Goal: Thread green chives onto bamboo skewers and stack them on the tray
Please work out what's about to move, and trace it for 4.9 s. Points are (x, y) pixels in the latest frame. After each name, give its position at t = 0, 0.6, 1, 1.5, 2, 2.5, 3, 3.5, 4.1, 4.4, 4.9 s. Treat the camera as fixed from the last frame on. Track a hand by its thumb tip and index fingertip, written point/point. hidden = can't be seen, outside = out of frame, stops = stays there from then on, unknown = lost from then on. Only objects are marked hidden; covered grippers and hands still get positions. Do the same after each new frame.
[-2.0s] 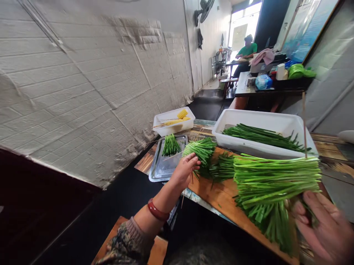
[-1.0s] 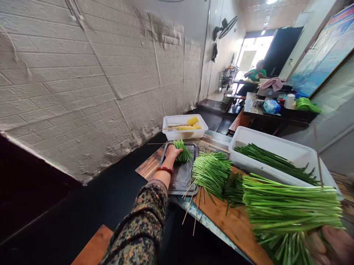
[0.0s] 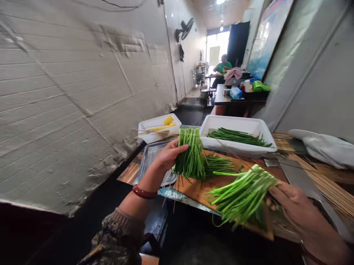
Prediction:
skewer of green chives: (243, 194) (273, 225) (225, 187) (225, 200) (221, 185) (212, 179) (197, 187) (233, 175) (174, 160) (155, 161) (155, 157)
skewer of green chives: (190, 154) (218, 152) (219, 161) (194, 171) (185, 174) (172, 172) (187, 163) (151, 171) (137, 188) (126, 199) (125, 201)
left hand: (190, 148)/(190, 145) (220, 147)/(223, 139) (223, 172)/(224, 167) (196, 164)/(202, 159) (187, 166)/(193, 160) (175, 164)/(180, 160) (192, 168)/(196, 167) (146, 161)/(154, 157) (132, 177)/(139, 172) (121, 188)/(130, 182) (121, 191)/(130, 186)
right hand: (263, 186)/(265, 198) (313, 208)/(298, 220) (242, 175)/(241, 181) (230, 179)/(231, 178) (223, 164)/(224, 166) (217, 157)/(215, 159) (199, 166)/(198, 169) (236, 145)/(236, 145) (176, 140)/(177, 141) (154, 142)/(154, 145) (155, 144)/(155, 144)

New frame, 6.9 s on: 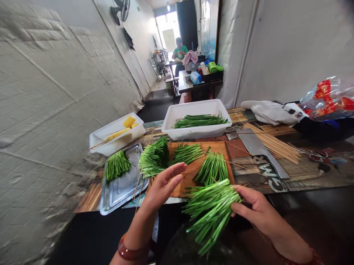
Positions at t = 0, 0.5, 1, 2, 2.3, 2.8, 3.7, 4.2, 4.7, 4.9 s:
skewer of green chives: (213, 210) (176, 192) (186, 175) (170, 189) (170, 189) (170, 189) (196, 175) (221, 170) (233, 163) (227, 179)
bunch of green chives: (212, 169) (212, 169) (212, 169) (191, 171) (187, 188) (149, 186) (176, 158) (187, 161) hidden hidden
bamboo skewer: (232, 163) (232, 163) (236, 157) (207, 159) (205, 173) (232, 166) hidden hidden hidden hidden
left hand: (185, 176)/(187, 165) (177, 186)/(176, 188) (191, 171)/(190, 161) (196, 172)/(202, 168) (193, 184)/(200, 182) (164, 172)/(169, 173) (187, 155)/(184, 158) (198, 156)/(195, 156) (217, 174)/(216, 157) (231, 200)/(230, 180)
right hand: (229, 203)/(221, 195) (221, 174)/(214, 169) (238, 159)/(234, 160) (210, 160)/(205, 162) (208, 175)/(204, 176) (233, 168)/(228, 168) (213, 174)/(213, 177) (228, 171)/(229, 173) (237, 186)/(238, 189) (240, 203)/(243, 205)

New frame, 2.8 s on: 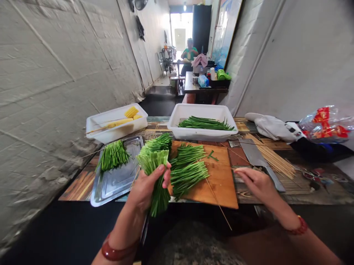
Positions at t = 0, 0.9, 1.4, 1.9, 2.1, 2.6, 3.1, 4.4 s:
skewer of green chives: (188, 177) (214, 174) (250, 172) (273, 166) (278, 179) (234, 217) (230, 209) (249, 191)
bunch of green chives: (157, 179) (185, 155) (192, 160) hidden hidden hidden hidden hidden
left hand: (175, 167)/(178, 169) (197, 154)/(192, 156) (203, 157)/(200, 156) (225, 176)/(224, 159) (241, 203)/(238, 184) (217, 200)/(213, 197) (219, 205)/(218, 201) (219, 171)/(216, 171)
right hand: (238, 173)/(232, 172) (216, 177)/(215, 180) (233, 175)/(232, 178) (241, 191)/(241, 193) (245, 207)/(247, 210) (222, 196)/(219, 193) (228, 199)/(228, 210) (229, 193)/(224, 197)

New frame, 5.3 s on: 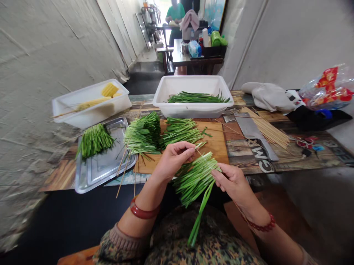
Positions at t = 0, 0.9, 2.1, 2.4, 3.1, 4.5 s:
skewer of green chives: (197, 179) (197, 180) (198, 180) (199, 178) (203, 181) (206, 181)
single green chive: (194, 150) (194, 155) (195, 158) (197, 158) hidden hidden
left hand: (198, 149)/(197, 153) (200, 156)/(197, 160) (203, 157)/(200, 162) (205, 158)/(203, 164) (198, 148)/(200, 152) (204, 150)/(203, 149)
right hand: (211, 170)/(213, 181) (210, 172)/(215, 184) (210, 171)/(211, 182) (210, 171)/(210, 179) (215, 173)/(208, 165) (220, 173)/(213, 166)

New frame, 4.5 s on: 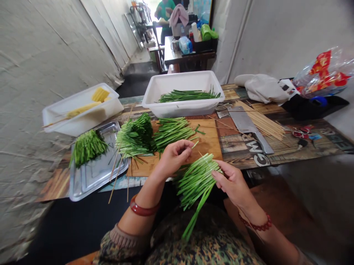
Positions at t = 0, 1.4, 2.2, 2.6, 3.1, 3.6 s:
single green chive: (189, 149) (190, 153) (192, 157) hidden hidden hidden
single green chive: hidden hidden hidden hidden (192, 133) (196, 146)
left hand: (193, 150)/(194, 148) (195, 153)/(195, 155) (201, 159)/(200, 163) (195, 149)/(197, 150) (192, 140)/(192, 144) (201, 147)/(199, 150)
right hand: (211, 172)/(205, 165) (208, 172)/(201, 164) (207, 171)/(202, 158) (210, 172)/(205, 161) (215, 169)/(209, 157) (214, 169)/(208, 157)

